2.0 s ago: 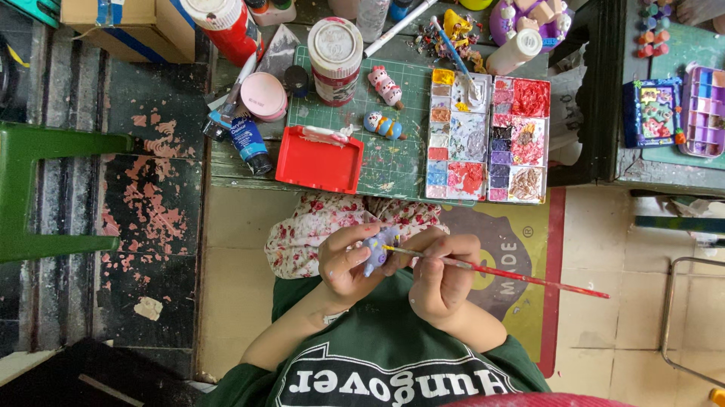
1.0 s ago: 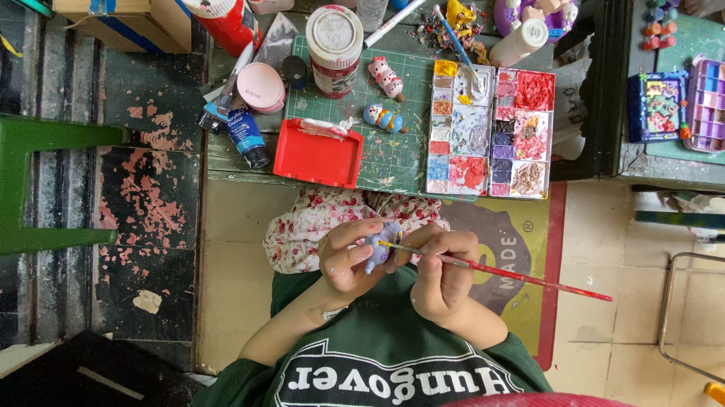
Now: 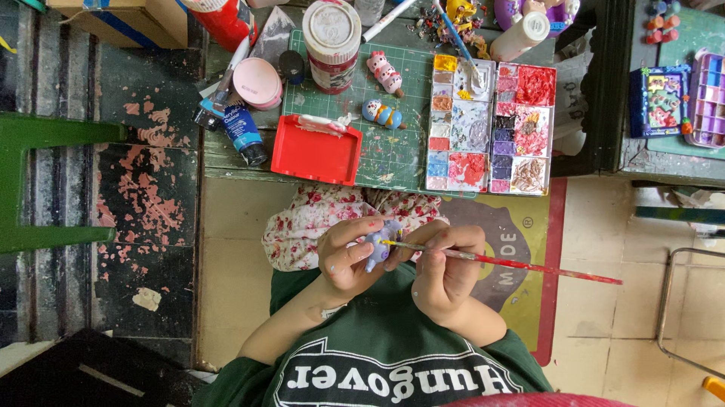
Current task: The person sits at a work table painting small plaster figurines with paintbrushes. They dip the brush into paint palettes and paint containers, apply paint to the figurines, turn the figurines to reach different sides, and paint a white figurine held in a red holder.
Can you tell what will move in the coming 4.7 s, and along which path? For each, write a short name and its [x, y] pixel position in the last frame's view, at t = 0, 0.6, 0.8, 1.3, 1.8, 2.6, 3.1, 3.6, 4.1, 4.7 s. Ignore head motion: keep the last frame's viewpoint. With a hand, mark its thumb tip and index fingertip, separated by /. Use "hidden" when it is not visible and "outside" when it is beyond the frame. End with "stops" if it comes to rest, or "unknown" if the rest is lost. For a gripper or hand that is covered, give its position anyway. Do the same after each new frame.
purple plaster figurine: [381, 242] [377, 221] [374, 202] [345, 183] [347, 180] [367, 181] [383, 169] [394, 183] [401, 174] [402, 161]
thin red paintbrush: [503, 262] [539, 220] [548, 191] [566, 208] [551, 211] [533, 136] [532, 137] [545, 185] [544, 177] [555, 178]
left hand: [405, 246]/[364, 249] [395, 250]/[369, 194] [381, 233]/[366, 169] [350, 205]/[343, 154] [353, 206]/[343, 151] [376, 207]/[360, 156] [389, 204]/[373, 151] [395, 215]/[389, 173] [404, 210]/[395, 158] [352, 203]/[313, 156]
right hand: [431, 248]/[436, 242] [498, 208]/[492, 211] [514, 176]/[509, 180] [533, 182]/[537, 186] [529, 187]/[523, 188] [512, 110]/[504, 118] [514, 120]/[512, 125] [531, 172]/[528, 172] [528, 164]/[528, 163] [547, 165]/[542, 163]

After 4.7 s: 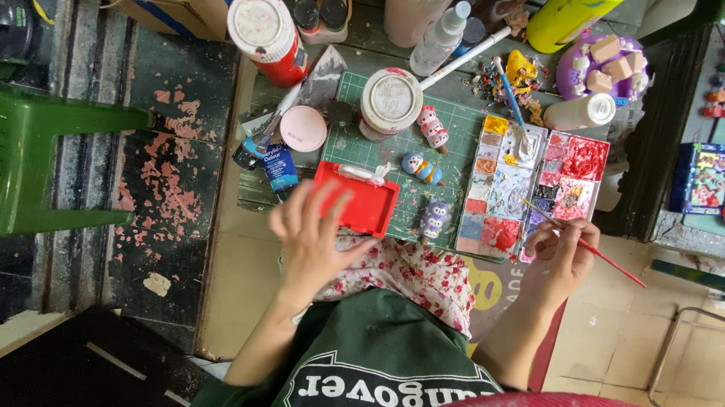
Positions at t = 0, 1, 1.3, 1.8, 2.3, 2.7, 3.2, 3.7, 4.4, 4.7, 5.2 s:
thin red paintbrush: [583, 243] [531, 244] [504, 242] [508, 258] [488, 274] [473, 301] [472, 302] [471, 311] stops
red holder with white figurine: [356, 199] [362, 204] [370, 199] [346, 254] [378, 309] [377, 314] [382, 317] [382, 318] stops
left hand: [375, 240]/[344, 192] [361, 235]/[321, 163] [378, 221]/[320, 165] [297, 223]/[360, 200] [378, 293]/[384, 216] [369, 305]/[377, 225] [370, 312]/[378, 228] [374, 317]/[377, 228] [379, 322]/[379, 229] stops
right hand: [578, 228]/[573, 225] [502, 228]/[507, 227] [484, 230]/[487, 230] [474, 243]/[481, 240] [445, 263]/[446, 261] [421, 281]/[435, 282] [418, 281]/[433, 284] [414, 286]/[430, 289] stops

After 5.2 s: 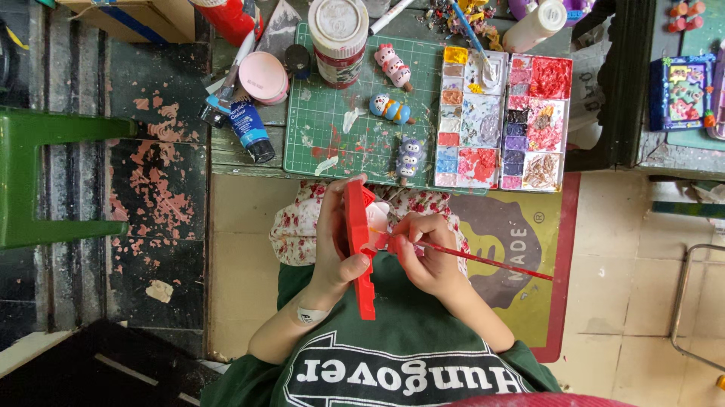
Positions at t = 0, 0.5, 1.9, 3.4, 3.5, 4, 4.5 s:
thin red paintbrush: [460, 254] [460, 256] [521, 58] [539, 57] [533, 61] [531, 73] [467, 230]
red holder with white figurine: [362, 243] [363, 243] [331, 228] [328, 223] [327, 223] [330, 223] [347, 232]
left hand: [363, 258]/[357, 180] [365, 260]/[358, 181] [321, 232]/[321, 169] [317, 222]/[318, 164] [317, 224]/[319, 163] [321, 225]/[321, 165] [339, 243]/[336, 171]
right hand: [401, 235]/[415, 235] [400, 236]/[415, 237] [477, 48]/[484, 46] [499, 30]/[497, 34] [491, 36]/[490, 39] [494, 49]/[500, 44] [424, 221]/[430, 218]

